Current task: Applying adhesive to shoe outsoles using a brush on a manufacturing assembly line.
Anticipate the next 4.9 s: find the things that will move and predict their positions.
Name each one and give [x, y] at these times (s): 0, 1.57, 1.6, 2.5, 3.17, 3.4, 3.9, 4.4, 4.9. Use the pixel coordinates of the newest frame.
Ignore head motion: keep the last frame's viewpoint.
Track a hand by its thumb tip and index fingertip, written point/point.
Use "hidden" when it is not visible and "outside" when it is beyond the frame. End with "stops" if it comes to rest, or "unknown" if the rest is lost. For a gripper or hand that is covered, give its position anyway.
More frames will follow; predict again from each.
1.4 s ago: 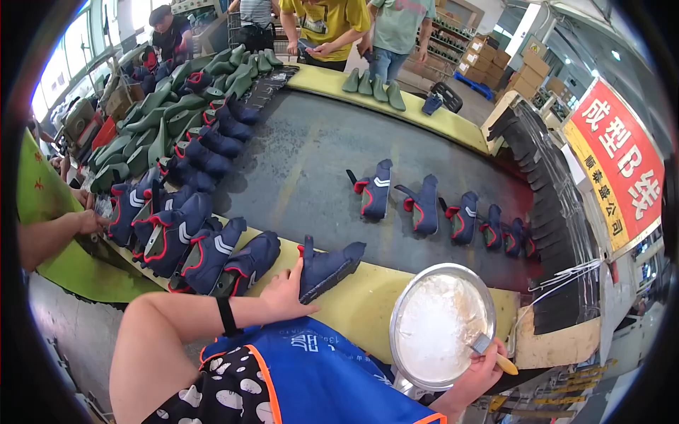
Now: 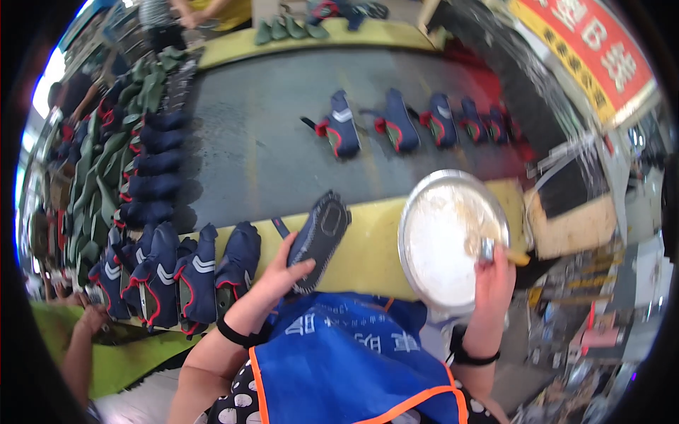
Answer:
glue brush with yellow handle: [499, 252] [434, 239] [437, 236] [437, 274] [435, 266] [465, 243] [472, 223] [507, 241] [518, 266]
navy shoe with red trim: [318, 240] [386, 260] [388, 259] [391, 257] [376, 288] [382, 281] [392, 271] [363, 187] [317, 127]
left hand: [312, 261]/[296, 231] [344, 271]/[352, 241] [344, 271]/[352, 241] [350, 285]/[348, 234] [337, 283]/[356, 264] [330, 279]/[356, 267] [341, 286]/[358, 247] [318, 201]/[322, 180] [325, 148]/[298, 130]
right hand: [498, 246]/[497, 241] [433, 244]/[433, 239] [437, 238]/[438, 234] [420, 264]/[427, 269] [418, 258]/[428, 253] [437, 250]/[442, 239] [456, 226]/[461, 225] [495, 235]/[500, 236] [513, 257]/[514, 260]

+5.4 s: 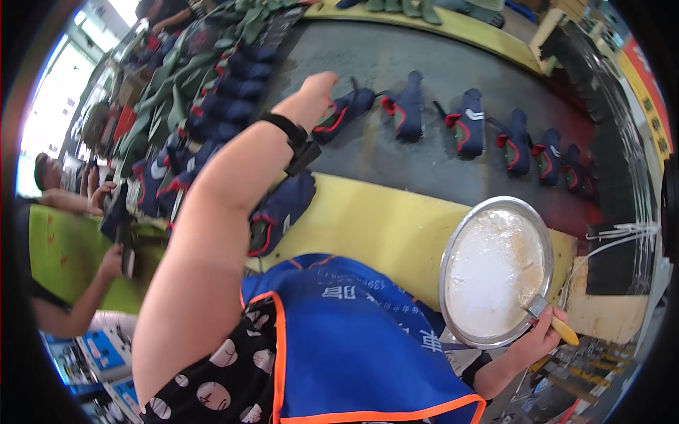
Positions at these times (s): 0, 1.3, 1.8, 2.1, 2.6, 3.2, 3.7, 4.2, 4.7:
glue brush with yellow handle: [547, 317] [528, 291] [522, 297] [526, 308] [520, 287] [517, 303] [499, 277] [530, 292] [494, 302]
navy shoe with red trim: [342, 114] [367, 116] stops
navy shoe with red trim: [281, 212] [281, 212] [349, 217] [358, 220] [350, 209] [367, 203] [431, 264] [455, 279] [458, 289]
left hand: [339, 81]/[329, 86] [250, 229]/[246, 200] [342, 259]/[322, 224] [345, 250]/[332, 213] [345, 256]/[330, 196] [342, 229]/[360, 208] [373, 258]/[391, 239] [389, 277]/[410, 250] [390, 285]/[413, 256]
right hand: [551, 309]/[548, 311] [525, 285]/[527, 286] [522, 289]/[523, 291] [525, 301]/[525, 302] [523, 280]/[522, 279] [514, 295]/[519, 291] [492, 278]/[499, 278] [523, 287]/[530, 285] [483, 297]/[489, 290]

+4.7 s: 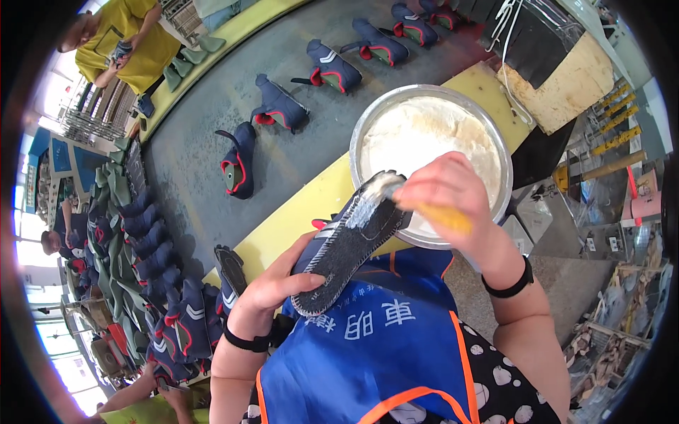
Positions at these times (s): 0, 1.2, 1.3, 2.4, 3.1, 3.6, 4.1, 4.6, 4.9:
glue brush with yellow handle: [422, 205] [431, 179] [434, 177] [423, 175] [489, 157] [515, 172] [503, 162] [527, 171] [519, 167]
navy shoe with red trim: [348, 244] [341, 236] [339, 235] [339, 237] [269, 114] [236, 117] [192, 160] [268, 115] [267, 115]
left hand: [321, 281]/[335, 235] [317, 292]/[318, 232] [318, 291]/[317, 231] [304, 288]/[322, 236] [279, 128]/[258, 126] [253, 119]/[223, 138] [206, 154]/[190, 177] [287, 117]/[252, 127] [274, 119]/[250, 130]
right hand: [409, 211]/[403, 202] [411, 171]/[421, 177] [413, 171]/[422, 177] [406, 169]/[412, 167] [481, 151]/[486, 152] [504, 163]/[506, 166] [495, 153]/[499, 156] [521, 164]/[525, 165] [509, 158]/[513, 160]

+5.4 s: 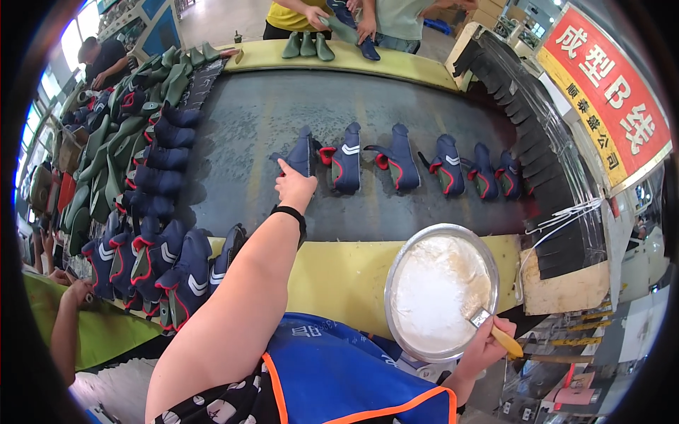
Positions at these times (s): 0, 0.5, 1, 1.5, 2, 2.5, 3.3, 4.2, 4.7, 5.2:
glue brush with yellow handle: [492, 330] [476, 322] [470, 308] [471, 304] [423, 341] [450, 332] [456, 310] [483, 302] [461, 309] [452, 310]
navy shoe with red trim: [297, 159] [316, 236] [320, 277] [376, 309] [404, 319] [403, 329] [406, 314] [404, 323] [398, 325] [393, 319]
left hand: [311, 181]/[276, 160] [317, 225]/[322, 224] [294, 303]/[291, 254] [326, 313]/[337, 274] [353, 326]/[373, 285] [344, 333]/[366, 297] [351, 327]/[368, 278] [347, 332]/[369, 284] [345, 330]/[370, 292] [342, 325]/[363, 282]
right hand: [490, 321]/[492, 324] [474, 316]/[477, 317] [461, 304]/[469, 303] [459, 302]/[466, 299] [419, 346]/[421, 334] [439, 326]/[448, 318] [446, 302]/[450, 314] [469, 288]/[475, 286] [445, 310]/[452, 304] [442, 302]/[450, 311]

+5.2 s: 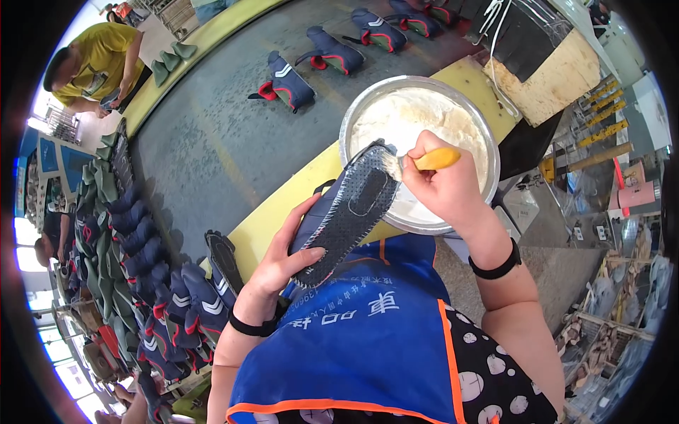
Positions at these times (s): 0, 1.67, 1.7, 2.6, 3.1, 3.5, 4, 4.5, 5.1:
glue brush with yellow handle: [420, 162] [475, 167] [476, 166] [423, 152] [415, 163] [452, 171] [465, 166] [452, 157] [439, 199]
navy shoe with red trim: [345, 214] [252, 113] [252, 113] [273, 93] stops
navy shoe with red trim: [205, 301] [205, 301] [205, 301] [205, 301] [205, 301] [199, 305] [294, 252] [292, 243] [358, 231]
left hand: [320, 252]/[319, 197] [267, 120]/[232, 122] [269, 122]/[234, 123] [255, 294]/[225, 292] [249, 324]/[205, 304] [228, 327]/[182, 306] [307, 289]/[273, 244] [285, 286]/[273, 246] [341, 258]/[341, 211]
right hand: [402, 160]/[418, 164] [467, 159]/[474, 161] [468, 159]/[474, 161] [421, 145]/[420, 143] [411, 154]/[411, 157] [452, 163]/[447, 157] [450, 163]/[455, 160] [435, 160]/[442, 154] [429, 198]/[430, 186]

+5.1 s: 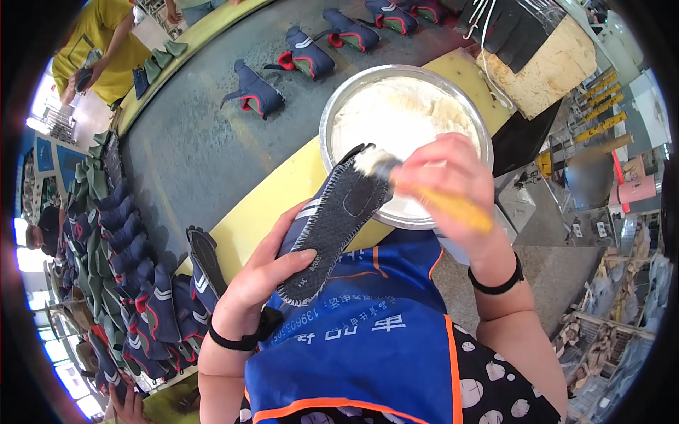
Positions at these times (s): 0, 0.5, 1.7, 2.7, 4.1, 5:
glue brush with yellow handle: [419, 188] [430, 162] [389, 204] [414, 142] [483, 161] [443, 123]
navy shoe with red trim: [331, 225] [328, 225] [309, 205] [306, 212] [223, 109] [204, 122]
left hand: [311, 254]/[315, 204] [296, 260]/[308, 212] [314, 252]/[289, 192] [299, 262]/[292, 199] [248, 124]/[221, 120] [126, 249]/[125, 252]
right hand: [408, 188]/[407, 172] [404, 167]/[407, 152] [366, 187]/[377, 198] [386, 132]/[399, 139] [471, 157]/[479, 157] [429, 118]/[432, 119]

